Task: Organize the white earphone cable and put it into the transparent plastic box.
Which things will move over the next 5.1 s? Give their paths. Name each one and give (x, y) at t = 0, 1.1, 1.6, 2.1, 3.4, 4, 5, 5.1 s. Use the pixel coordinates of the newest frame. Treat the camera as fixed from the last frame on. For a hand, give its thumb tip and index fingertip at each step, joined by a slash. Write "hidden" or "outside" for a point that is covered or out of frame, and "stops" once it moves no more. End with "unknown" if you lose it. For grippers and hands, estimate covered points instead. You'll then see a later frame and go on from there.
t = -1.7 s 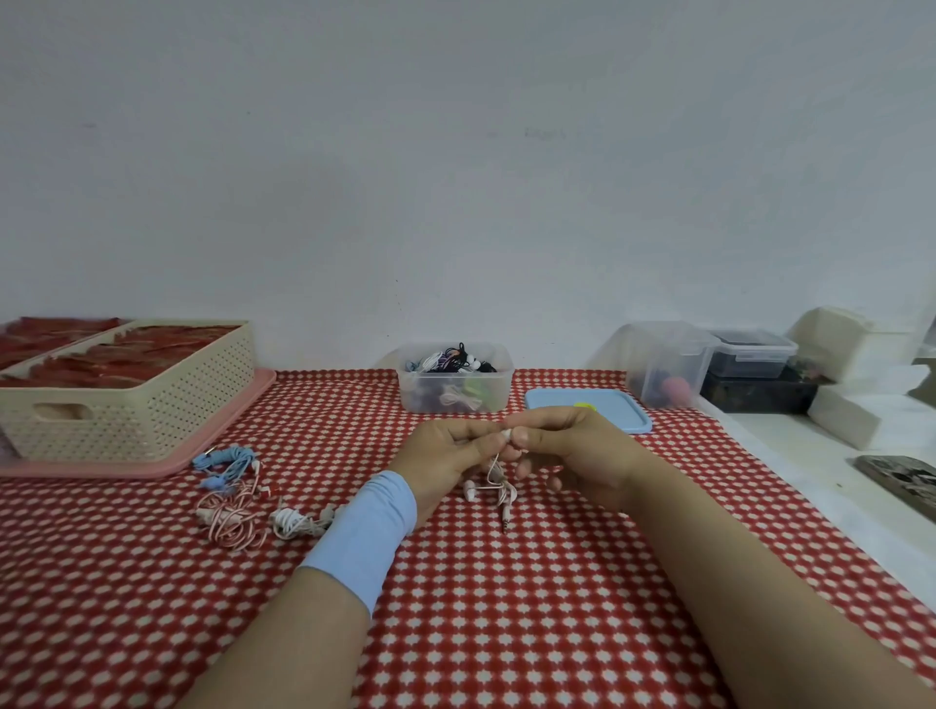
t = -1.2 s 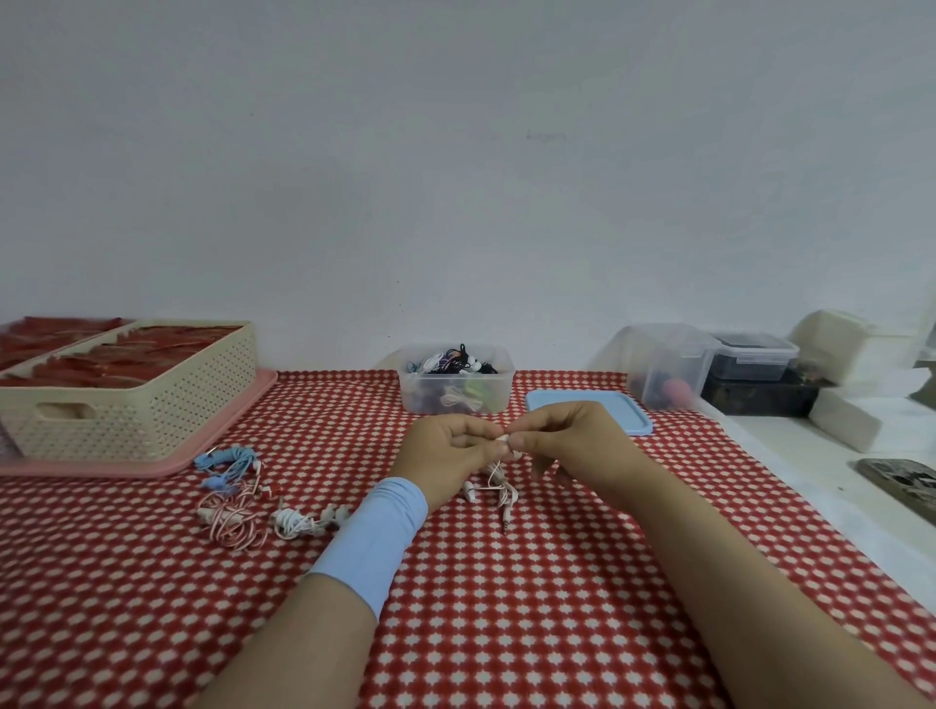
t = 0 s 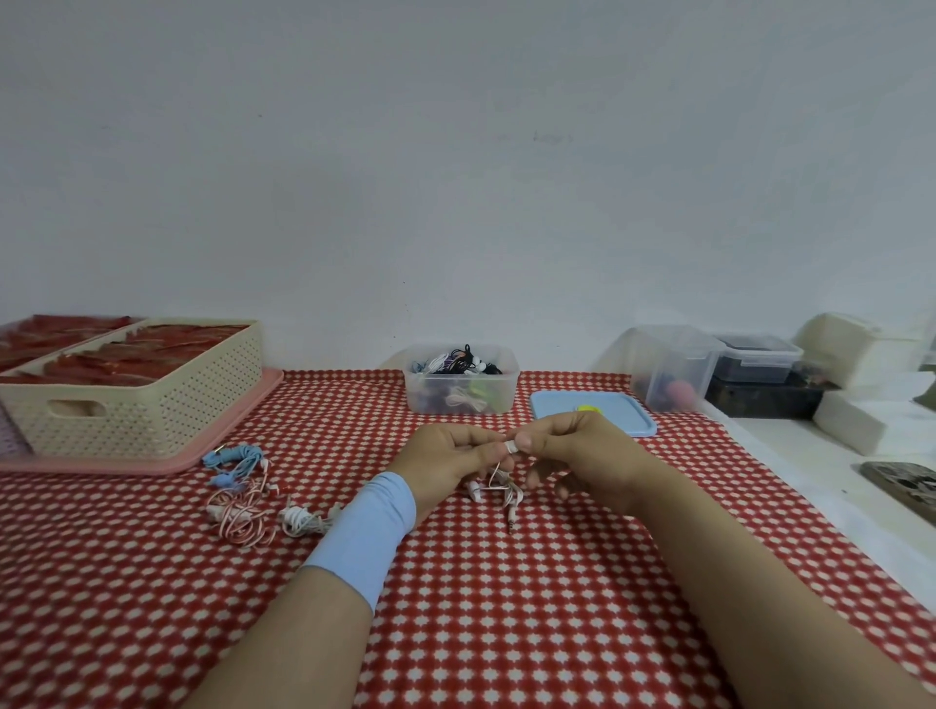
white earphone cable: (499, 485) (502, 482) (505, 486) (496, 478) (477, 303) (469, 363) hidden hidden
light blue earphone cable: (234, 463) (234, 463) (234, 463) (234, 463) (234, 463) (234, 463) (259, 468) (257, 468)
left hand: (505, 446)/(510, 447) (510, 432)/(510, 427) (520, 439)/(525, 430) (483, 409)/(493, 392) (448, 302)/(454, 295) (456, 366)/(462, 344) (236, 476)/(271, 448) (241, 471)/(269, 451)
right hand: (513, 441)/(507, 450) (523, 422)/(509, 422) (529, 440)/(519, 439) (576, 431)/(565, 430) (480, 311)/(482, 304) (489, 372)/(487, 375) (243, 519)/(271, 481) (275, 539)/(271, 479)

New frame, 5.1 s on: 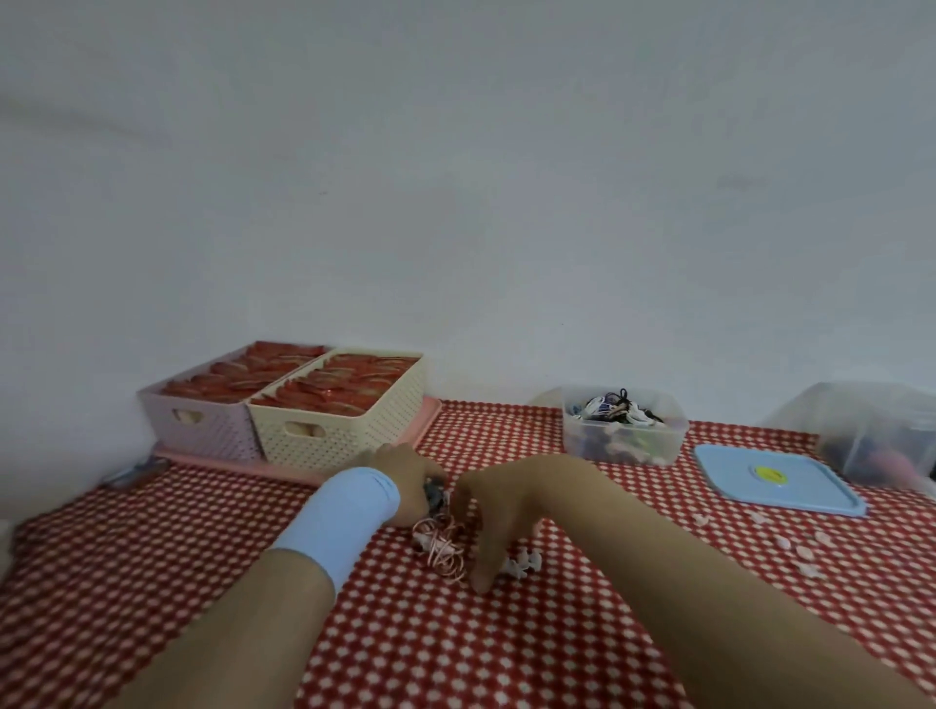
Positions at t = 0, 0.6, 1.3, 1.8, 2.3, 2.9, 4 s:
white earphone cable: (518, 564) (566, 517) (662, 529) (679, 549) (664, 534) (680, 521) (691, 552)
light blue earphone cable: (434, 496) (478, 487) (526, 468) stops
pink earphone cable: (439, 545) (493, 520) (518, 508) (535, 500) stops
left hand: (432, 500)/(449, 482) (504, 530)/(498, 485) (634, 475)/(670, 459) (717, 536)/(705, 539) (697, 508)/(698, 514) (680, 492)/(691, 486) (701, 503)/(715, 515)
right hand: (478, 576)/(458, 512) (528, 498)/(512, 482) (696, 490)/(674, 482) (771, 500)/(763, 499) (749, 519)/(743, 516) (713, 494)/(694, 493) (721, 515)/(692, 510)

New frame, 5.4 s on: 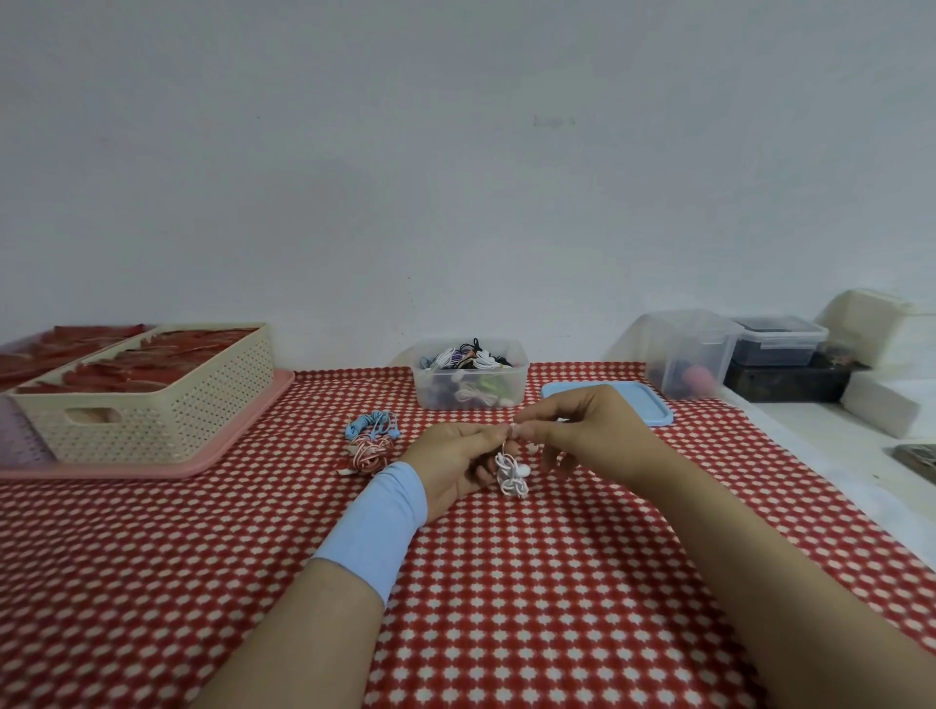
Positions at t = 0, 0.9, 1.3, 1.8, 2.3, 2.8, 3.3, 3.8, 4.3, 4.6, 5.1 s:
white earphone cable: (512, 474) (518, 480) (514, 479) (515, 478) (517, 482) (511, 467) (491, 465) (503, 466) (496, 461) (494, 449) (518, 453)
left hand: (509, 431)/(519, 439) (521, 432)/(529, 446) (518, 433)/(526, 431) (519, 430)/(526, 430) (523, 442)/(536, 441) (515, 428)/(523, 429) (483, 431)/(483, 434) (497, 443)/(500, 446) (491, 440)/(496, 435) (492, 408)/(501, 411) (511, 410)/(525, 411)
right hand: (521, 428)/(517, 423) (531, 432)/(519, 430) (529, 422)/(521, 423) (528, 418)/(517, 426) (527, 435)/(509, 439) (534, 415)/(522, 417) (587, 433)/(574, 428) (545, 418)/(534, 419) (523, 431)/(521, 433) (528, 413)/(523, 416) (529, 405)/(515, 409)

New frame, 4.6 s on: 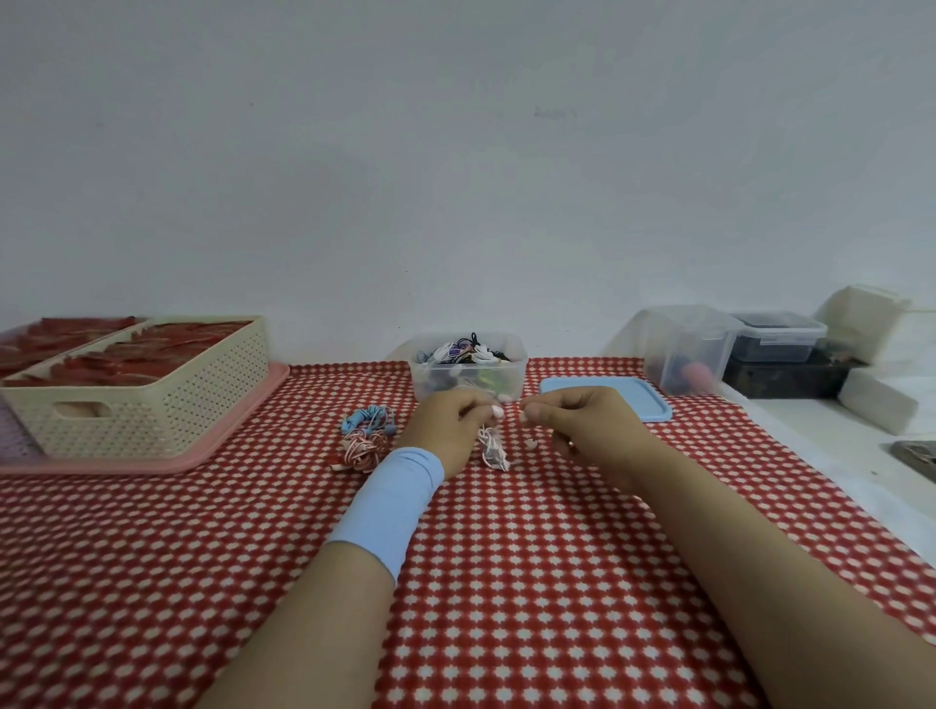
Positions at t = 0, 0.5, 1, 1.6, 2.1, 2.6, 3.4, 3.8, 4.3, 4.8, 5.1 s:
white earphone cable: (493, 444) (518, 448) (520, 448) (520, 451) (518, 457) (524, 473) (523, 478) (521, 456) (523, 458) (509, 400) (476, 338)
left hand: (491, 403)/(500, 406) (510, 405)/(525, 407) (510, 405)/(526, 410) (512, 407)/(525, 406) (517, 412)/(524, 421) (518, 421)/(526, 435) (514, 423)/(525, 436) (514, 412)/(526, 413) (513, 414)/(523, 414) (488, 372)/(495, 362) (450, 329)/(453, 324)
right hand: (527, 409)/(522, 411) (529, 400)/(514, 404) (528, 400)/(513, 403) (525, 406)/(520, 393) (525, 420)/(518, 409) (529, 421)/(517, 421) (529, 420)/(516, 426) (524, 415)/(518, 406) (522, 419)/(519, 396) (513, 422)/(509, 416) (487, 340)/(497, 320)

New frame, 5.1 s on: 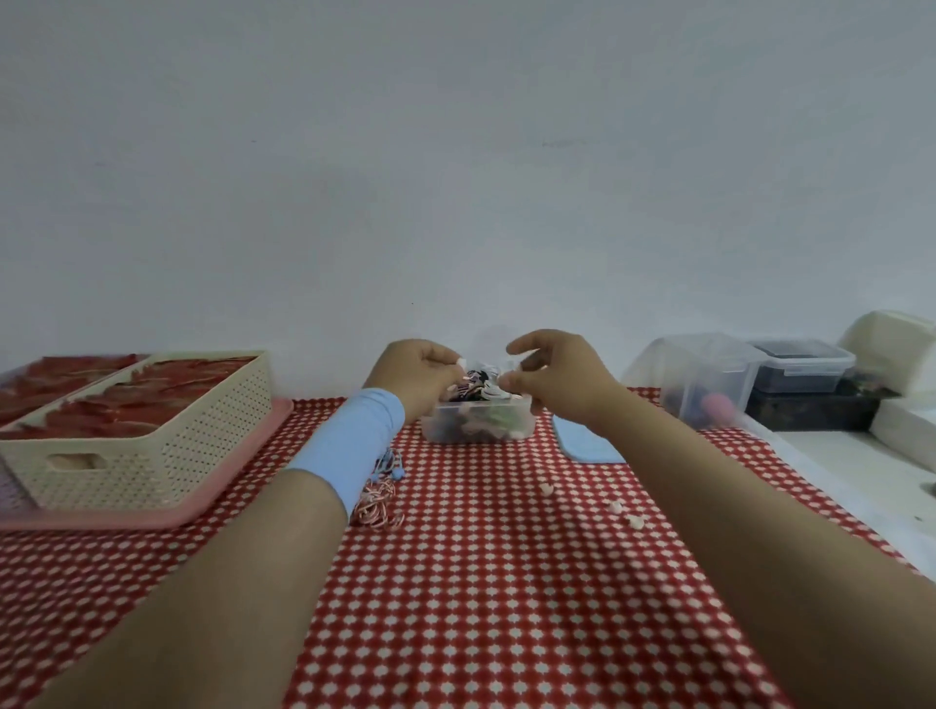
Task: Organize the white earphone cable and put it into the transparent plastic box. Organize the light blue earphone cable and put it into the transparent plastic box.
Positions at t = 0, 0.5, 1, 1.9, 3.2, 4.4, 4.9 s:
white earphone cable: (487, 379) (451, 387) hidden hidden hidden hidden hidden
light blue earphone cable: (389, 468) (389, 468) (389, 468) (483, 481) (487, 506) (485, 516) (485, 524)
left hand: (459, 370)/(463, 365) (432, 385)/(435, 383) (376, 435)/(379, 426) (479, 484)/(484, 461) (511, 456)/(519, 437) (515, 467)/(520, 456) (516, 482)/(519, 475)
right hand: (498, 380)/(509, 358) (456, 385)/(457, 375) (409, 416)/(402, 426) (512, 475)/(513, 481) (535, 442)/(524, 444) (526, 455)/(508, 458) (523, 472)/(511, 477)

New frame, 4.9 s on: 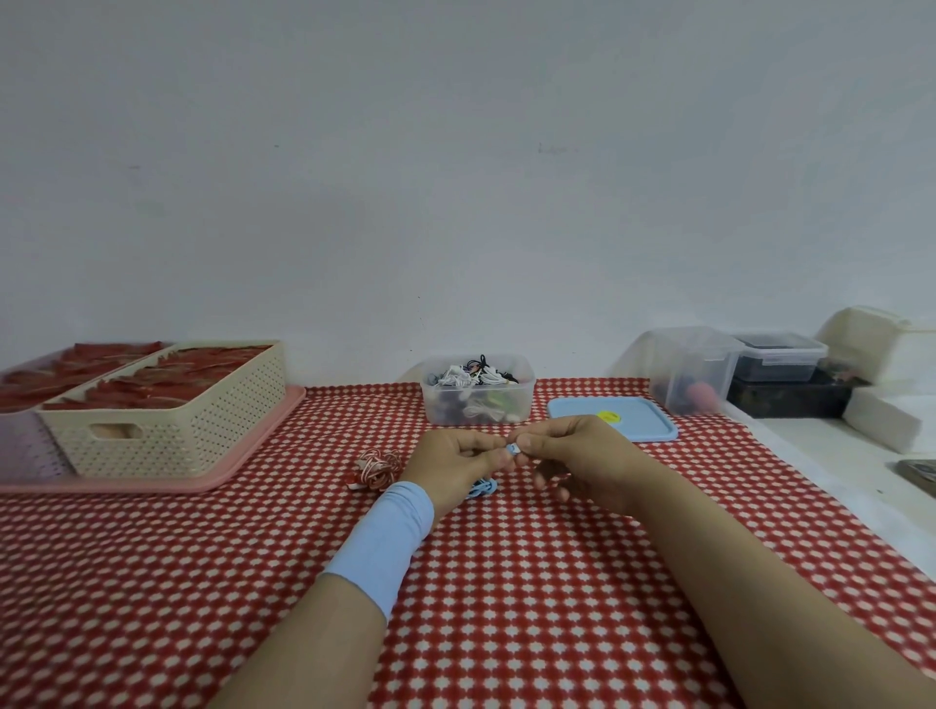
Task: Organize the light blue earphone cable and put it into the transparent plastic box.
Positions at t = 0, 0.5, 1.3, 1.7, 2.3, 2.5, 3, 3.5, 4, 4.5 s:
right hand: (517, 442)/(507, 447) (517, 453)/(507, 456) (524, 447)/(512, 429) (518, 450)/(517, 443) (529, 445)/(514, 439) (525, 454)/(514, 453) (522, 444)/(513, 441) (519, 445)/(515, 441) (526, 437)/(507, 435) (522, 445)/(512, 448)

